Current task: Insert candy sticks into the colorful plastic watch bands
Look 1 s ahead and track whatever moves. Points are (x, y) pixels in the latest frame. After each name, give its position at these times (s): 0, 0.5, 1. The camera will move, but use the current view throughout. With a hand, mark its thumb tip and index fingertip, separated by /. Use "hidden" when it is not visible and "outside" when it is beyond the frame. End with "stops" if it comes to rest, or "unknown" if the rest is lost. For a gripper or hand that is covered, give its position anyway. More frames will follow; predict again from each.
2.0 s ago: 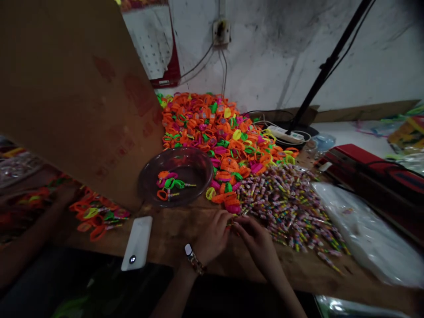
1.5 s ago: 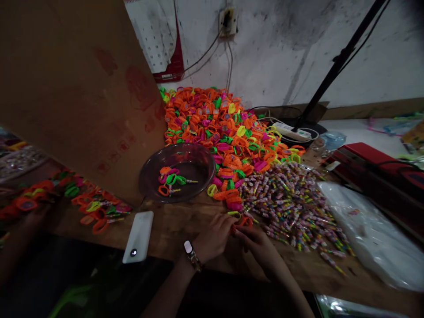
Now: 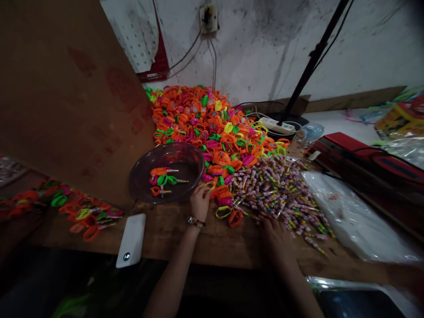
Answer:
yellow watch band: (209, 185) (214, 221) (215, 220)
wrapped candy stick: hidden (225, 206) (227, 218)
left hand: (210, 190)/(210, 188) (213, 212)/(220, 211) (223, 225)/(215, 206)
right hand: (265, 226)/(261, 223) (228, 210)/(225, 207) (227, 226)/(227, 219)

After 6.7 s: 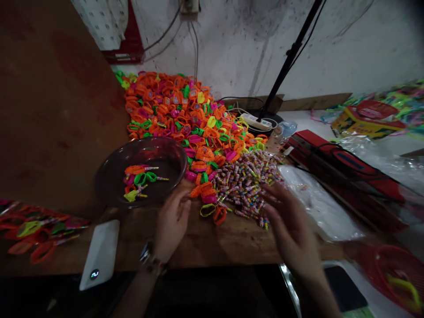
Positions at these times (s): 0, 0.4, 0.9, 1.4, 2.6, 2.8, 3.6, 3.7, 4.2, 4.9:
orange watch band: (197, 191) (196, 189) (198, 205) (204, 207) (153, 166) (153, 166) (153, 166) (153, 166) (153, 166) hidden
orange watch band: (209, 198) (209, 198) (209, 198) (209, 198) (206, 189) (207, 191) (214, 201) (214, 205) (207, 214) (158, 176)
wrapped candy stick: hidden hidden hidden hidden (239, 212) (237, 205) (218, 201) (218, 204) (210, 213) (166, 175)
left hand: (186, 202)/(187, 193) (194, 192)/(194, 193) (199, 208)/(201, 198) (201, 214)/(208, 202) (203, 185)/(200, 185) unknown
right hand: (263, 212)/(260, 194) (235, 213)/(232, 214) (216, 211)/(210, 206) (211, 209)/(210, 204) (239, 220)/(237, 211) (235, 210)/(230, 200) (218, 205)/(215, 198) (216, 209)/(213, 203) (213, 218)/(207, 214) (239, 213)/(237, 206)

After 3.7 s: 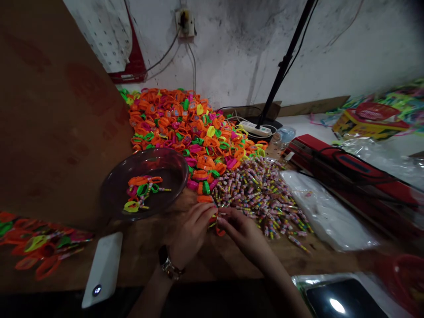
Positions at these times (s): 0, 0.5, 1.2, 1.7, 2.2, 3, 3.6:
orange watch band: (215, 216) (209, 225) (160, 186) stops
wrapped candy stick: (219, 215) (212, 224) (168, 186) stops
pink watch band: (212, 208) (212, 208) (211, 208) (210, 213) (211, 219) (215, 223) (214, 237)
wrapped candy stick: hidden hidden hidden (224, 212) (216, 218) (218, 220) (217, 236)
left hand: (209, 219)/(220, 209) (190, 224)/(205, 212) (208, 205)/(208, 208) (207, 219)/(211, 205) (210, 224)/(214, 213) (213, 228)/(219, 215) (207, 240)/(218, 230)
right hand: (218, 219)/(215, 213) (216, 229)/(210, 224) (243, 223)/(241, 215) (227, 217)/(221, 213) (218, 221)/(217, 220) (221, 223)/(221, 223) (215, 237)/(211, 241)

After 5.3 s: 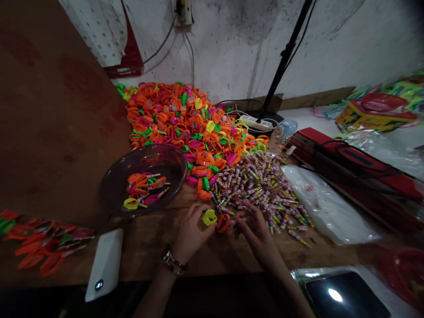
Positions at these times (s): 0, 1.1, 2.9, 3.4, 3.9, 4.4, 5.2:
yellow watch band: (209, 217) (206, 225) (152, 191) stops
wrapped candy stick: (237, 217) (214, 235) hidden hidden hidden hidden hidden
orange watch band: (205, 194) (205, 194) (205, 194) (205, 194) (205, 194) (207, 203) (208, 214)
wrapped candy stick: hidden hidden hidden hidden hidden (228, 208) (216, 207)
left hand: (212, 223)/(212, 210) (203, 234)/(212, 229) unknown
right hand: (240, 218)/(240, 205) (211, 236)/(208, 239) unknown

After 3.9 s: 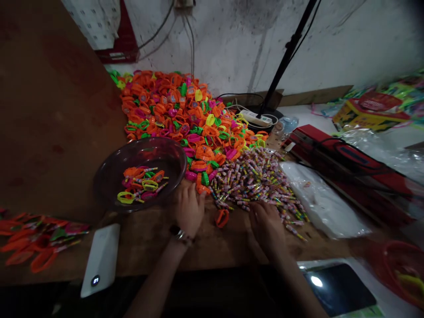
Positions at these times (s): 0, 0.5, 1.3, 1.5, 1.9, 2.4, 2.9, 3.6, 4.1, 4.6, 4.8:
orange watch band: (204, 190) (207, 198) (208, 209) (208, 212) (211, 217) (210, 215) (211, 216) (203, 228) (216, 237) (208, 222) (210, 221)
wrapped candy stick: hidden (228, 203) (217, 203) (213, 209) (215, 220) (216, 219) (217, 217) hidden hidden (218, 223) (215, 224)
left hand: (204, 191)/(196, 185) (212, 204)/(210, 190) (202, 214)/(214, 201) (201, 217)/(213, 206) (205, 222)/(216, 212) (212, 223)/(218, 209) (204, 223)/(216, 211) (191, 235)/(205, 223) (205, 237)/(215, 230) (207, 226)/(215, 212) (204, 226)/(215, 214)
right hand: (249, 209)/(246, 205) (235, 209)/(231, 204) (213, 209)/(211, 206) (212, 216)/(205, 212) (214, 223)/(206, 220) (226, 228)/(218, 222) (217, 220)/(216, 218) (205, 231)/(199, 234) (211, 233)/(202, 236) (221, 224)/(216, 224) (216, 226)/(214, 225)

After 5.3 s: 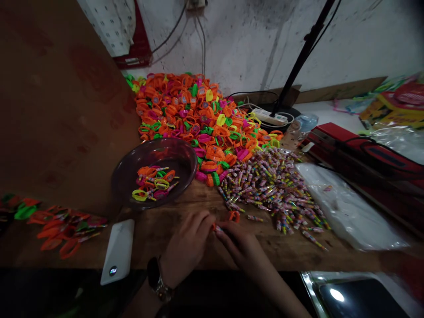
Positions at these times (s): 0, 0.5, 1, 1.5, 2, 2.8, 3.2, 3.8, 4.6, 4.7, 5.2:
orange watch band: (234, 217) (234, 217) (237, 214) (228, 218) (224, 222) (177, 185) stops
wrapped candy stick: (254, 218) (249, 216) (246, 217) (242, 218) (232, 224) hidden hidden hidden hidden hidden hidden
orange watch band: (210, 180) (210, 180) (210, 180) (210, 180) (210, 180) (210, 179) (219, 197) (228, 209) (229, 219) (221, 209) hidden
wrapped candy stick: hidden hidden hidden hidden hidden hidden (243, 203) (236, 211) (227, 210) (226, 210) hidden
left hand: (197, 224)/(210, 214) (222, 210)/(216, 204) (237, 218)/(231, 205) (241, 227)/(237, 211) (221, 227)/(232, 218) (211, 183)/(210, 182) (221, 202)/(217, 193) (230, 213)/(235, 201) (222, 223)/(234, 214) (209, 209)/(219, 199) (214, 181)/(213, 181)
right hand: (221, 231)/(213, 225) (254, 221)/(251, 221) (248, 218)/(240, 213) (242, 221)/(239, 217) (232, 228)/(226, 223) (239, 209)/(237, 205) (244, 208)/(241, 191) (238, 212)/(236, 208) (230, 218)/(223, 218) (232, 215)/(226, 207) (237, 214)/(233, 213)

